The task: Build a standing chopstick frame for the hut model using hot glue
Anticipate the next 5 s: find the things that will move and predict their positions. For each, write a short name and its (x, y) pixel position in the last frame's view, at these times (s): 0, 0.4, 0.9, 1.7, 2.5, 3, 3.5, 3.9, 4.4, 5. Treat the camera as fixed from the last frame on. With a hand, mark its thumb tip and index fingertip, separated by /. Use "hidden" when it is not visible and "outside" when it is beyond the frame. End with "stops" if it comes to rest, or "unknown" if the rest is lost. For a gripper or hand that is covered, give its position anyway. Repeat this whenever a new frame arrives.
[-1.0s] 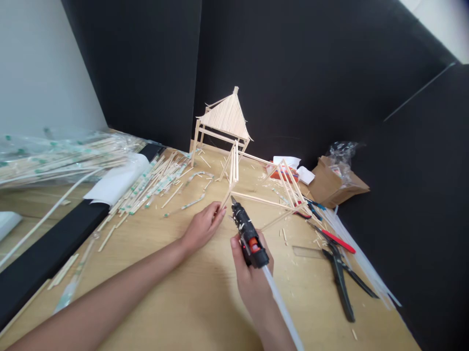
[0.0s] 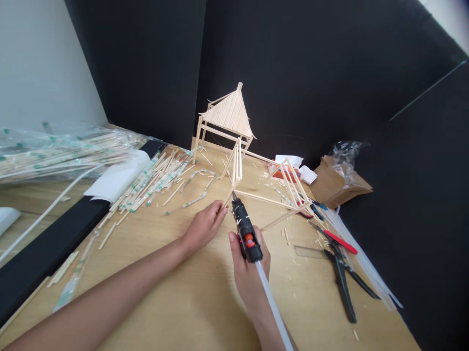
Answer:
black hot glue gun: (246, 232) (246, 232) (251, 228) (253, 227) (255, 227) (249, 261) (251, 270) stops
right hand: (234, 234)/(237, 238) (234, 234)/(236, 239) (235, 233)/(236, 230) (238, 235)/(234, 232) (239, 231)/(235, 226) (253, 268)/(250, 259) (257, 207)/(251, 196) (247, 196)/(240, 191) stops

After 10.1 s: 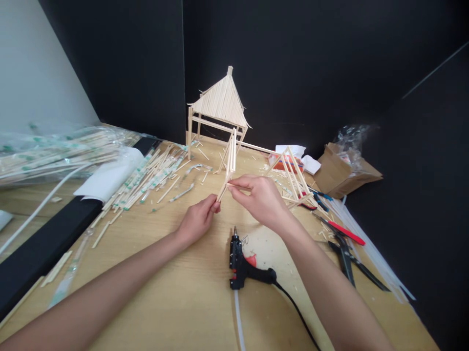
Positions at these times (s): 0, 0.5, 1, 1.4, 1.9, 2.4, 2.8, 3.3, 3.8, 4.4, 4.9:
right hand: (232, 187)/(224, 186) (234, 187)/(225, 188) (233, 187)/(224, 188) (232, 188)/(225, 188) (229, 188)/(225, 189) (230, 188)/(223, 190) (230, 186)/(224, 192) (231, 187)/(223, 190) (231, 188)/(224, 192) (229, 186)/(225, 187) (249, 197)/(246, 180)

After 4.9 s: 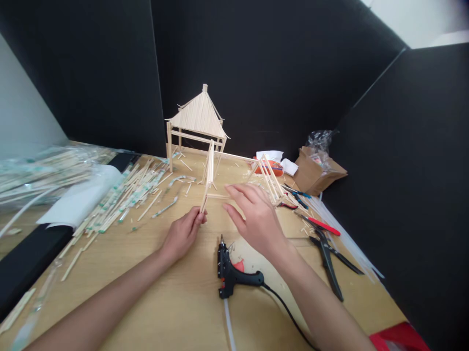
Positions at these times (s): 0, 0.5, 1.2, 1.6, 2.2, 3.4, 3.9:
left hand: (202, 216)/(205, 219) (204, 216)/(204, 214) (205, 226)/(205, 220) (203, 227)/(205, 219) (205, 224)/(205, 223) (209, 226)/(205, 221) (200, 214)/(200, 212)
right hand: (229, 205)/(225, 189) (274, 211)/(275, 207) (253, 229)/(249, 223) (252, 230)/(249, 223) (249, 229)/(248, 226) (261, 248)/(255, 238) (254, 292)/(242, 274)

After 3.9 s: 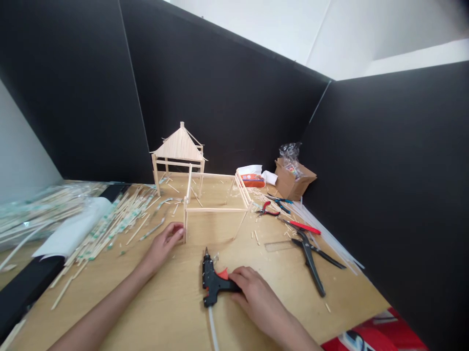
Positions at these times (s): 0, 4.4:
black hot glue gun: (216, 281) (256, 240)
left hand: (184, 230)/(185, 229) (191, 195)/(190, 195)
right hand: (237, 297)/(225, 281) (242, 220)/(240, 222)

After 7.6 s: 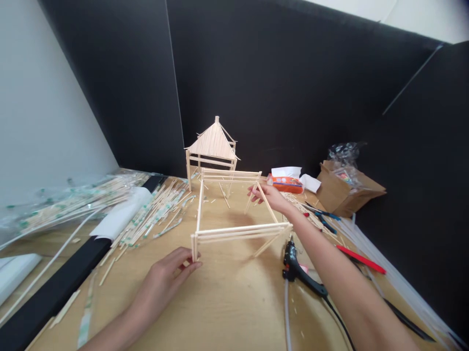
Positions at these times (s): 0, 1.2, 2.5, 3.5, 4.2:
left hand: (199, 263)/(200, 263) (222, 288)/(221, 286) (202, 217)/(202, 213) (187, 234)/(183, 233) (189, 253)/(186, 251)
right hand: (252, 191)/(249, 192) (244, 191)/(241, 190) (273, 237)/(272, 242) (256, 212)/(256, 216) (252, 207)/(253, 210)

